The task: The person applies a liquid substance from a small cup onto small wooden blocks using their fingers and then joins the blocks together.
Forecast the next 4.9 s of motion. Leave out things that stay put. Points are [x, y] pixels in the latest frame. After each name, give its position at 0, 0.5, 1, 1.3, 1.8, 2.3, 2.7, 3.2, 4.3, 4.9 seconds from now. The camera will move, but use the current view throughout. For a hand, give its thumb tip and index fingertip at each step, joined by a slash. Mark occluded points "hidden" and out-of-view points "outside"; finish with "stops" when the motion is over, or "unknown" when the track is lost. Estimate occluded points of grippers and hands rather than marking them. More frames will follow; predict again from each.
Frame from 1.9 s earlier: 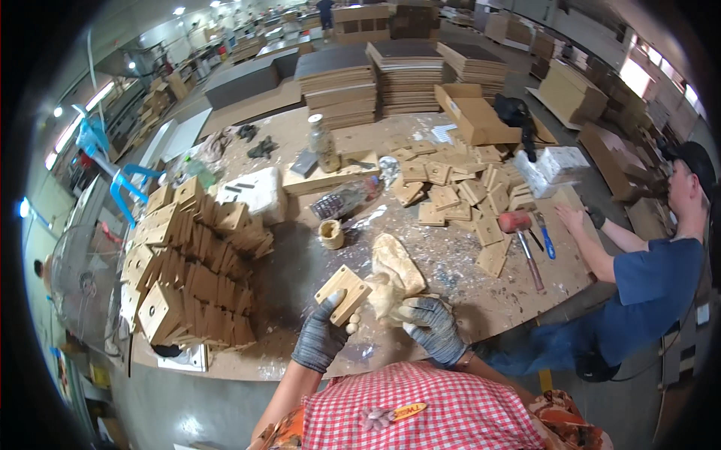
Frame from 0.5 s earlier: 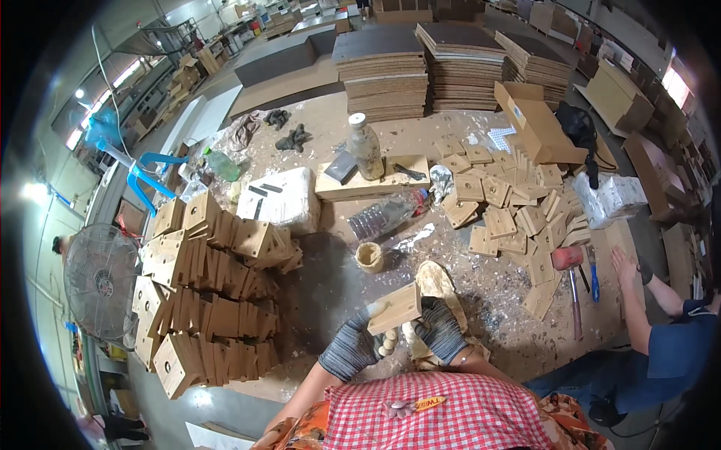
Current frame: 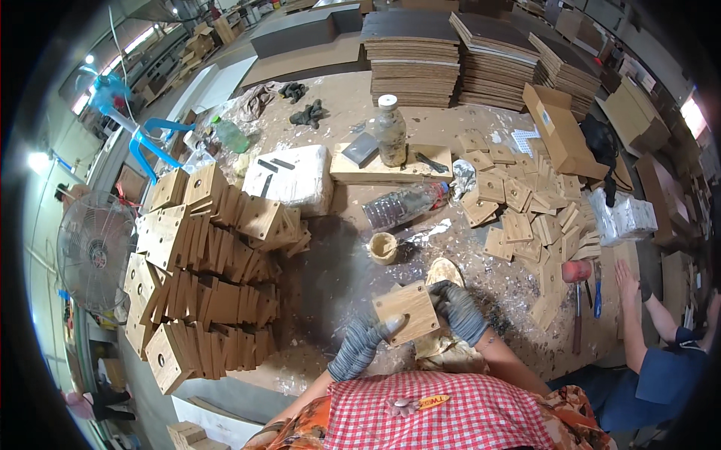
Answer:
square wooden block with drilled holes: [407, 313] [419, 313] [403, 309] [387, 312] [387, 313] [385, 300] [385, 297] [378, 297] [396, 297] [397, 301]
small flat paste-covered applicator stick: hidden hidden [394, 243] [396, 243] [389, 243] [399, 251] [405, 249] [414, 251] [445, 301] [440, 311]
left hand: [397, 317]/[401, 310] [400, 315]/[406, 318] [411, 337]/[382, 281] [401, 331]/[377, 297] [401, 330]/[381, 299] [400, 320]/[377, 287] [399, 313]/[375, 285] [391, 316]/[372, 289] [399, 328]/[377, 269] [402, 331]/[381, 273]
right hand: [433, 298]/[426, 299] [440, 308]/[437, 305] [423, 304]/[418, 301] [410, 258]/[406, 244] [398, 254]/[398, 250] [412, 264]/[411, 253] [421, 250]/[423, 248] [428, 246]/[428, 249] [465, 307]/[459, 295] [456, 321]/[448, 311]

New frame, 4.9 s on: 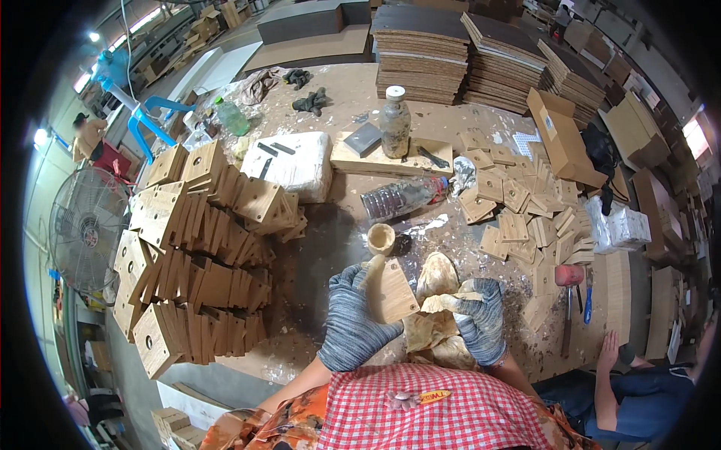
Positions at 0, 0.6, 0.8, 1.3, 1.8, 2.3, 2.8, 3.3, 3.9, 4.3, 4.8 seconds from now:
square wooden block with drilled holes: [394, 291] [396, 290] [396, 290] [394, 292] [392, 289] [394, 289] [401, 301] stops
left hand: [398, 322]/[380, 262] [399, 321]/[382, 259] [400, 321]/[382, 260] [397, 323]/[381, 263] [394, 319]/[379, 259] [397, 320]/[379, 260] [409, 332]/[398, 281] [406, 330]/[395, 286] stops
right hand: [452, 315]/[445, 304] [454, 311]/[444, 301] [455, 311]/[445, 301] [451, 312]/[443, 303] [452, 312]/[442, 301] [455, 311]/[444, 303] [461, 313]/[448, 307] [460, 308]/[451, 299] [459, 309]/[455, 298] [459, 307]/[453, 297] [464, 305]/[455, 296]

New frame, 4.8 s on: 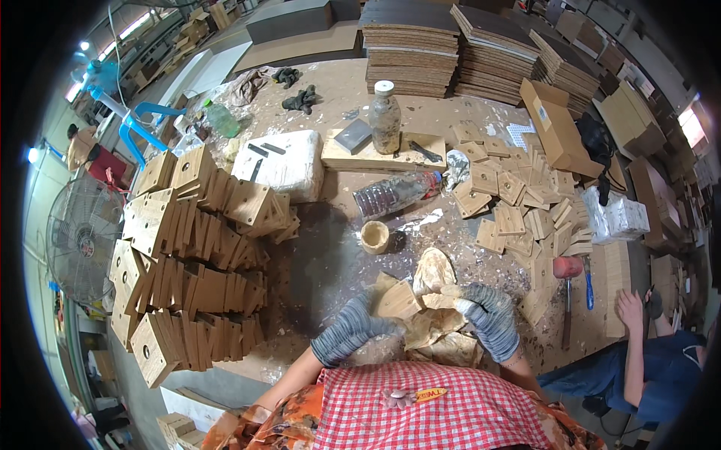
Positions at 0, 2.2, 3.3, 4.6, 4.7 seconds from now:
square wooden block with drilled holes: [398, 300] [387, 291] [389, 293] [410, 314] [409, 312]
small flat paste-covered applicator stick: [439, 300] [431, 304] [426, 306] [485, 271] [477, 280]
left hand: [403, 329]/[391, 289] [372, 286]/[405, 301] [370, 287]/[379, 318] [389, 323]/[406, 288] [389, 323]/[404, 287]
right hand: [460, 303]/[451, 294] [449, 311]/[450, 299] [441, 317]/[446, 303] [493, 283]/[495, 280] [485, 292]/[488, 285]

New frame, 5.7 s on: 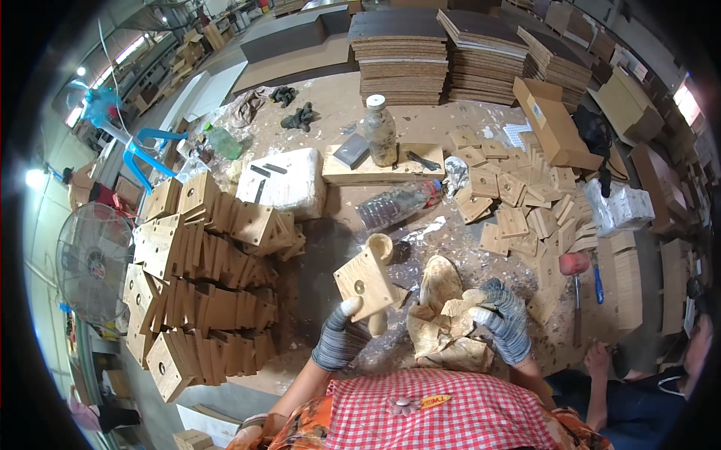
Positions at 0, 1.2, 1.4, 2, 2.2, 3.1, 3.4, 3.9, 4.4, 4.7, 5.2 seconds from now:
square wooden block with drilled holes: [366, 283] [329, 302] [338, 302] [379, 315] [392, 334] [423, 372] [421, 380] [408, 393] [409, 361] [383, 358] [409, 363]
stained cream cloth rag: [445, 318] [445, 318] [445, 318] [445, 313] [475, 340] [476, 401] [467, 406] [488, 408] [432, 428] [476, 403] [478, 389]
small flat paste-covered applicator stick: [458, 306] [382, 248] [384, 249] [394, 261] [394, 261] hidden hidden hidden hidden hidden hidden
left hand: [357, 299]/[380, 298] [324, 306]/[344, 306] [330, 305]/[350, 310] [359, 319]/[385, 338] [371, 334]/[396, 355] [401, 372]/[419, 391] [404, 376]/[421, 399] [387, 391]/[384, 418] [395, 368]/[411, 378] [383, 378]/[391, 382] [416, 392]/[407, 388]
right hand: [471, 315]/[468, 300] [397, 249]/[391, 238] [400, 246]/[401, 227] [436, 340]/[449, 325] [470, 339]/[489, 324] [481, 372]/[485, 356] [458, 383]/[472, 367] [487, 378]/[495, 363] [430, 411]/[434, 392] [489, 365]/[493, 354] [493, 358]/[498, 349]

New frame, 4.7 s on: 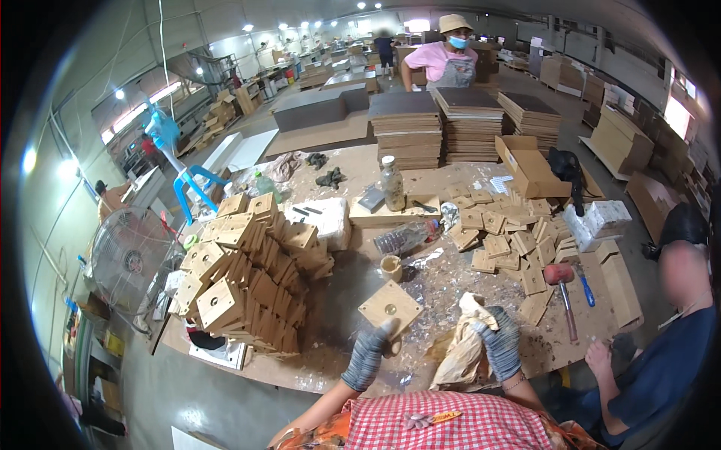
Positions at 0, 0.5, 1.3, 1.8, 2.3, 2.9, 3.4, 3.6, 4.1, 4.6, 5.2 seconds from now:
square wooden block with drilled holes: [391, 309] [411, 317] [408, 332] [372, 354] [357, 374] [367, 372] [371, 371] [373, 371] [368, 369] [365, 369] [361, 353]
stained cream cloth rag: [465, 341] [466, 332] [460, 317] [445, 330] stops
small flat paste-covered applicator stick: hidden hidden hidden [398, 265] [394, 262] [396, 266] [402, 270] [403, 266] [394, 270] [398, 269] [407, 280]
left hand: [391, 322]/[397, 337] [416, 338]/[410, 346] [403, 342]/[402, 343] [372, 364]/[364, 362] [353, 372]/[348, 370] [363, 369]/[358, 365] [366, 367]/[363, 365] [367, 367]/[364, 365] [360, 364]/[360, 362] [358, 363]/[358, 361] [353, 349]/[359, 346]
right hand: [475, 323]/[478, 315] [479, 320]/[482, 314] [452, 344]/[460, 325] [414, 270]/[411, 257] [401, 262]/[398, 260] [405, 265]/[402, 263] [416, 271]/[409, 268] [417, 266]/[416, 263] [402, 272]/[401, 267] [414, 274]/[408, 270] [432, 274]/[425, 275]

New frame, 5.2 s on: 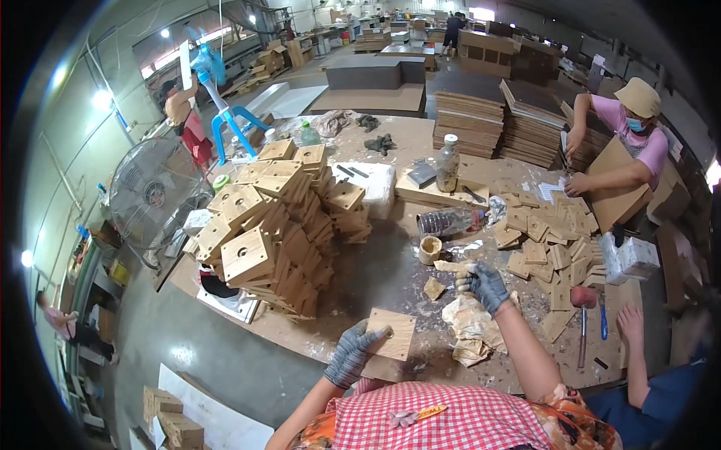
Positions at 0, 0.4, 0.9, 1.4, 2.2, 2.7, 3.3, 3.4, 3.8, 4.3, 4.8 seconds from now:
square wooden block with drilled holes: [390, 334] [411, 329] [445, 327] [453, 328] [460, 332] [463, 336] [451, 332] stops
stained cream cloth rag: [472, 328] [470, 324] [483, 325] [490, 325] [500, 327] stops
small flat paste-covered applicator stick: [449, 267] [470, 291] hidden hidden hidden hidden hidden hidden hidden hidden hidden
left hand: [384, 329]/[388, 326] [410, 325]/[409, 319] [445, 321]/[443, 315] [454, 321]/[451, 312] [464, 326]/[460, 319] [466, 331]/[464, 325] [454, 328]/[454, 321] [455, 328]/[454, 321] [456, 327]/[455, 322] [455, 327]/[455, 322] [450, 323]/[452, 318]
right hand: [473, 266]/[465, 265] [487, 310]/[474, 307] [504, 327]/[506, 319] [511, 329]/[517, 316] [512, 344]/[515, 328] [510, 354]/[514, 340] [510, 350]/[516, 338] [505, 351]/[511, 339] [512, 354]/[519, 344] [502, 356]/[511, 348] [500, 355]/[510, 348]

